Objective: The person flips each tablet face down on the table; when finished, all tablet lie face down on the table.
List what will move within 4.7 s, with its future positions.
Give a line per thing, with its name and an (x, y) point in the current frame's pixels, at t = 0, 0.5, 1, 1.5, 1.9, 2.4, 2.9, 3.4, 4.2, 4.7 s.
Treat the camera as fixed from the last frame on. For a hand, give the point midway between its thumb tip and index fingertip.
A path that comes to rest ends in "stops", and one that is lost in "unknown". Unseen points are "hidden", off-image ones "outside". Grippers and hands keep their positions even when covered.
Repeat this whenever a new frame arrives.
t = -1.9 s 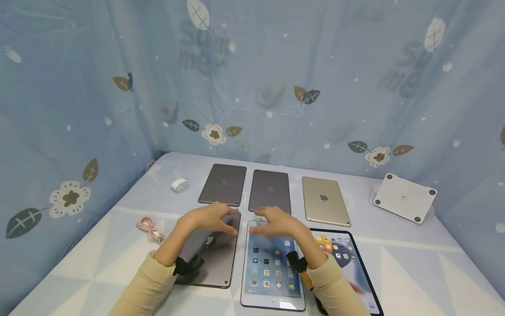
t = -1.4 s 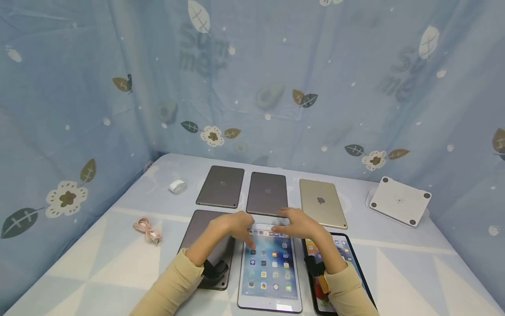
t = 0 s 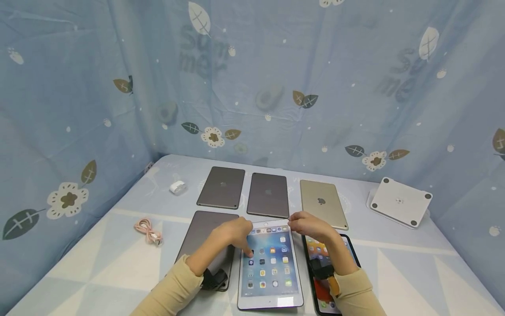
gold tablet with white bezel: (270, 262) (268, 258) (282, 257) (287, 257) (280, 255) (274, 255) (265, 254) (257, 258) (265, 262) (269, 266)
left hand: (247, 249) (253, 250) (267, 249) (274, 249) (273, 241) (271, 222) (260, 213) (246, 217) (247, 232) (248, 246)
right hand: (285, 224) (284, 215) (291, 209) (290, 207) (282, 207) (271, 213) (260, 222) (256, 232) (273, 244) (286, 246)

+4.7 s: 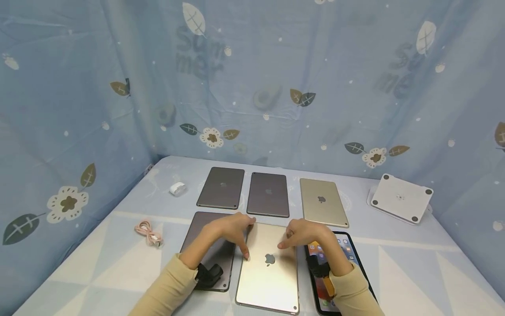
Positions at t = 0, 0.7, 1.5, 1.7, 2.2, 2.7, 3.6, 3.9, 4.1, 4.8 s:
dark gray tablet with black bezel: (338, 272) (338, 272) (338, 272) (338, 272) (340, 270) (342, 266) (346, 263) (349, 263) (344, 263) (332, 261)
left hand: (248, 246) (274, 246) (309, 271) (314, 268) (312, 268) (313, 268) (327, 260) (332, 262) (334, 264) (331, 241)
right hand: (285, 246) (298, 232) (341, 238) (344, 241) (344, 244) (350, 233) (354, 223) (354, 223) (350, 224) (325, 231)

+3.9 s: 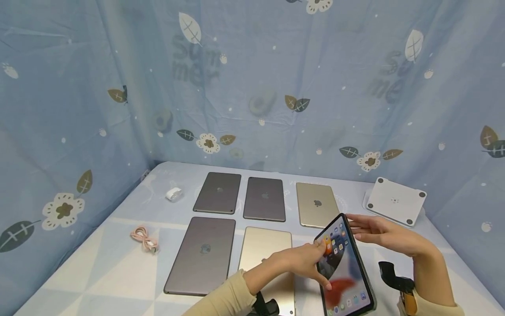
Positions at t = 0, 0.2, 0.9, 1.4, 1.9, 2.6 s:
dark gray tablet with black bezel: (343, 265) (338, 265) (326, 264) (315, 267) (315, 269) (336, 273)
left hand: (327, 265) (329, 267) (325, 243) (309, 244) (299, 243) (308, 250)
right hand: (348, 226) (344, 227) (320, 234) (312, 255) (314, 262) (332, 254)

